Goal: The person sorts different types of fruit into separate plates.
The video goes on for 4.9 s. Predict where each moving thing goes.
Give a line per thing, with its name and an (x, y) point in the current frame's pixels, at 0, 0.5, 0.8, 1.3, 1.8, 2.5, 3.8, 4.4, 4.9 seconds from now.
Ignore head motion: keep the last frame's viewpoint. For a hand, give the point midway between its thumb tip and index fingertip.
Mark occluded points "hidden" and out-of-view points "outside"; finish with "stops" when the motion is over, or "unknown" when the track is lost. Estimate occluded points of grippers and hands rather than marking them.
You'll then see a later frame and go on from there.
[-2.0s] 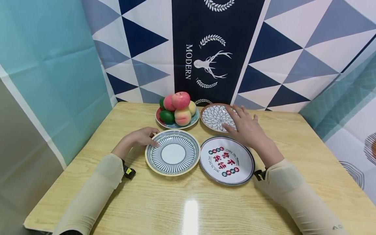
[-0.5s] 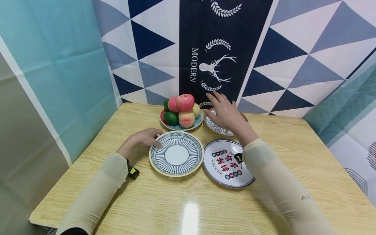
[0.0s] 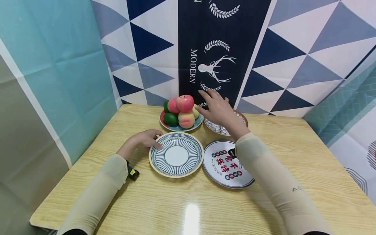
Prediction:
right hand: (203, 99) (197, 98) (192, 97) (188, 98) (186, 99) stops

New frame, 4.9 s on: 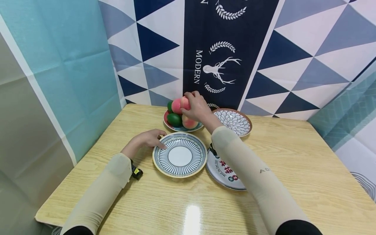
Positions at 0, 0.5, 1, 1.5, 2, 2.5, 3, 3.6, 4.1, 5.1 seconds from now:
red apple: (189, 104) (188, 103) (186, 104) (184, 109) (181, 115) (180, 124) (179, 132) (179, 139) (179, 141) (179, 142)
right hand: (189, 101) (189, 101) (187, 102) (184, 107) (182, 114) (180, 124) (180, 132) (180, 138) (180, 141) (179, 144)

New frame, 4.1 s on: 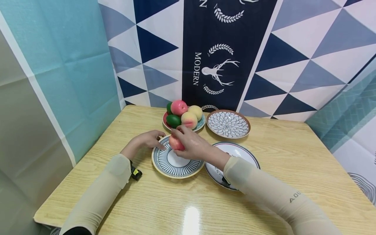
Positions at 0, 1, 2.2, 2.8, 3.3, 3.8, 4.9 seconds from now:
right hand: (179, 142) (178, 144) (177, 136) (175, 124) (174, 118) (174, 113) (181, 104)

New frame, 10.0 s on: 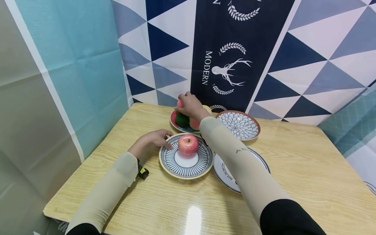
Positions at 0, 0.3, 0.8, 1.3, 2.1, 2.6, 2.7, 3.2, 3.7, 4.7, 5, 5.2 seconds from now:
red apple: (183, 104) (183, 104) (185, 103) (183, 102) (183, 103) (185, 106) (185, 107) (187, 113) (187, 122) (193, 143) (195, 149) (197, 151)
right hand: (183, 104) (182, 104) (184, 102) (183, 101) (182, 102) (183, 105) (183, 107) (185, 112) (185, 123) (191, 143) (192, 149) (194, 151)

